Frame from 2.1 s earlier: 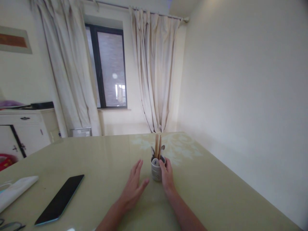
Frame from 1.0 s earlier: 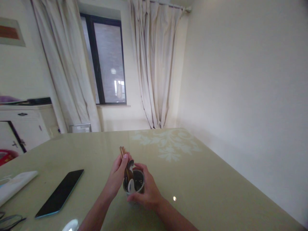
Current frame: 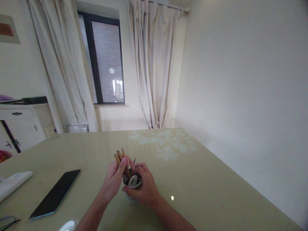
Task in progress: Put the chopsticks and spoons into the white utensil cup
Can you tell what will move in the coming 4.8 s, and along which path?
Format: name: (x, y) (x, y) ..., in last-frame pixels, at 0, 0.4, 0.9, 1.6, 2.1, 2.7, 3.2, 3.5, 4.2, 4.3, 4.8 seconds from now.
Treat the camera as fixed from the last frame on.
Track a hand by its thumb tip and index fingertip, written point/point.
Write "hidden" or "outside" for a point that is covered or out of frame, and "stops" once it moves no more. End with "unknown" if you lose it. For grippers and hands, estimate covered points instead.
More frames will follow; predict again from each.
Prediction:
white utensil cup: (133, 189) (133, 190) (133, 189) (133, 189) (133, 189) (143, 177) stops
bundle of wooden chopsticks: (124, 167) (111, 162) (76, 162) (116, 161) (114, 170) (114, 167) (115, 168) (115, 168) (114, 171) (114, 171) (116, 168)
left hand: (128, 157)/(129, 167) (103, 151)/(106, 158) (64, 152)/(74, 157) (117, 164)/(115, 167) (115, 170)/(112, 171) (116, 167)/(113, 166) (121, 171)/(116, 161) (123, 172)/(118, 162) (119, 170)/(111, 165) (119, 169)/(111, 165) (128, 159)/(131, 157)
right hand: (122, 192)/(131, 177) (122, 193)/(131, 177) (123, 193)/(131, 176) (122, 194)/(131, 177) (124, 194)/(131, 176) (136, 175)/(143, 166) (136, 175)/(142, 166) (137, 175)/(143, 166) (137, 176)/(143, 167) (136, 176)/(143, 167) (135, 179)/(142, 168)

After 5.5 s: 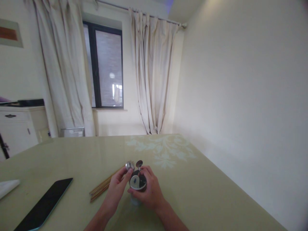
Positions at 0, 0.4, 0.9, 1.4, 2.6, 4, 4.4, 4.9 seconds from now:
oval metal spoon: (131, 171) (119, 165) (117, 171) (113, 170) (107, 171) (103, 177) (97, 178) (97, 178)
left hand: (134, 170)/(134, 168) (111, 158)/(114, 161) (122, 168)/(121, 167) (111, 173)/(116, 170) (101, 176)/(108, 174) (116, 178)/(117, 177) (123, 167)/(125, 167) (134, 173)/(137, 170)

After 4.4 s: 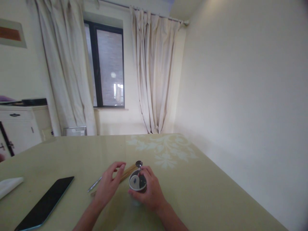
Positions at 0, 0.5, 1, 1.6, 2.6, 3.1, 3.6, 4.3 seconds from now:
oval metal spoon: (100, 179) (100, 179) (100, 179) (100, 179) (100, 179) (100, 179) (100, 179) (111, 171)
round metal spoon: (139, 172) (136, 172) (108, 162) (114, 166) (119, 171) (117, 171) (116, 172) (102, 187)
left hand: (124, 166)/(126, 166) (134, 172)/(137, 169) (108, 158)/(103, 149) (115, 166)/(117, 166) (116, 173)/(120, 172) (116, 171)/(120, 171) (116, 172)/(119, 172) (113, 171)/(113, 173)

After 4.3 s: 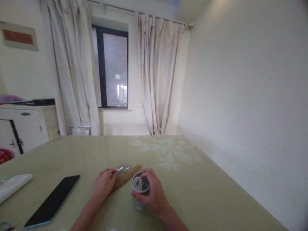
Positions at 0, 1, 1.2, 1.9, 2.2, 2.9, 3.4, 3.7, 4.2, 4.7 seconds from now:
white utensil cup: (141, 192) (141, 192) (141, 193) (140, 193) (141, 194) (140, 192) (140, 190) (141, 189) (142, 188) (145, 184)
oval metal spoon: (117, 171) (112, 183) stops
white ceramic spoon: (138, 184) (138, 184) (138, 184) (139, 186) (140, 187) (139, 178) (120, 165) (112, 160) (114, 165) (115, 166)
left hand: (116, 171)/(117, 173) (129, 172)/(130, 164) (138, 177)/(142, 173) (140, 177)/(141, 181) (142, 179)/(143, 180) (134, 165)/(134, 168) unknown
right hand: (132, 195)/(140, 181) (133, 195)/(139, 180) (133, 194)/(137, 179) (131, 197)/(135, 180) (131, 196)/(135, 180) (131, 195)/(136, 180) (132, 193)/(137, 180) (132, 192)/(138, 179) (135, 190)/(140, 177) (140, 183)/(146, 169)

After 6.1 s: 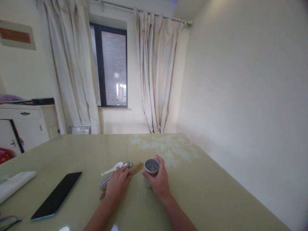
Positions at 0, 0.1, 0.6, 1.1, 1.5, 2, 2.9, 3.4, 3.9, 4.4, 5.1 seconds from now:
white utensil cup: (151, 173) (152, 173) (148, 176) (145, 179) (146, 179) (145, 181) (145, 182) (146, 188) stops
wooden chopstick: hidden hidden hidden hidden (131, 170) (135, 164) (159, 163) (149, 169) stops
wooden chopstick: hidden hidden hidden hidden hidden hidden hidden hidden hidden (134, 175) (169, 157)
left hand: (129, 175)/(130, 176) (128, 176)/(129, 177) (128, 178)/(128, 180) (126, 180)/(126, 182) (128, 174)/(127, 178) (133, 167)/(134, 166) (150, 188)/(144, 165) (143, 205)/(148, 173) (125, 178)/(126, 179) (132, 176)/(134, 179) (135, 170)/(140, 164)
right hand: (144, 172)/(156, 156) (144, 172)/(156, 157) (141, 177)/(152, 158) (139, 180)/(149, 160) (139, 179)/(150, 160) (138, 182)/(148, 161) (162, 158)/(159, 161) (148, 164)/(148, 167) (148, 165)/(149, 165) (152, 162)/(148, 169) (174, 153)/(172, 156)

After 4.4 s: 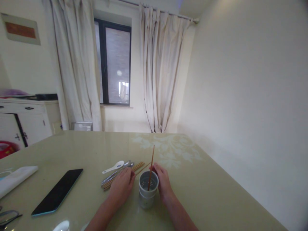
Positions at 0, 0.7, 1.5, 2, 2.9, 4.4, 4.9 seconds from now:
wooden chopstick: (135, 175) (171, 158) (159, 162) (154, 168) stops
wooden chopstick: hidden hidden hidden hidden (130, 177) (170, 163) (158, 164)
left hand: (133, 176)/(134, 178) (136, 170)/(142, 163) (151, 182)/(150, 171) (135, 167)/(139, 165) (127, 176)/(128, 179) (155, 187)/(152, 172) (155, 190)/(153, 172)
right hand: (154, 163)/(150, 169) (176, 154)/(174, 157) (158, 160)/(156, 161) (151, 164)/(153, 168) (163, 161)/(152, 166) (179, 154)/(175, 153) (157, 161)/(154, 161)

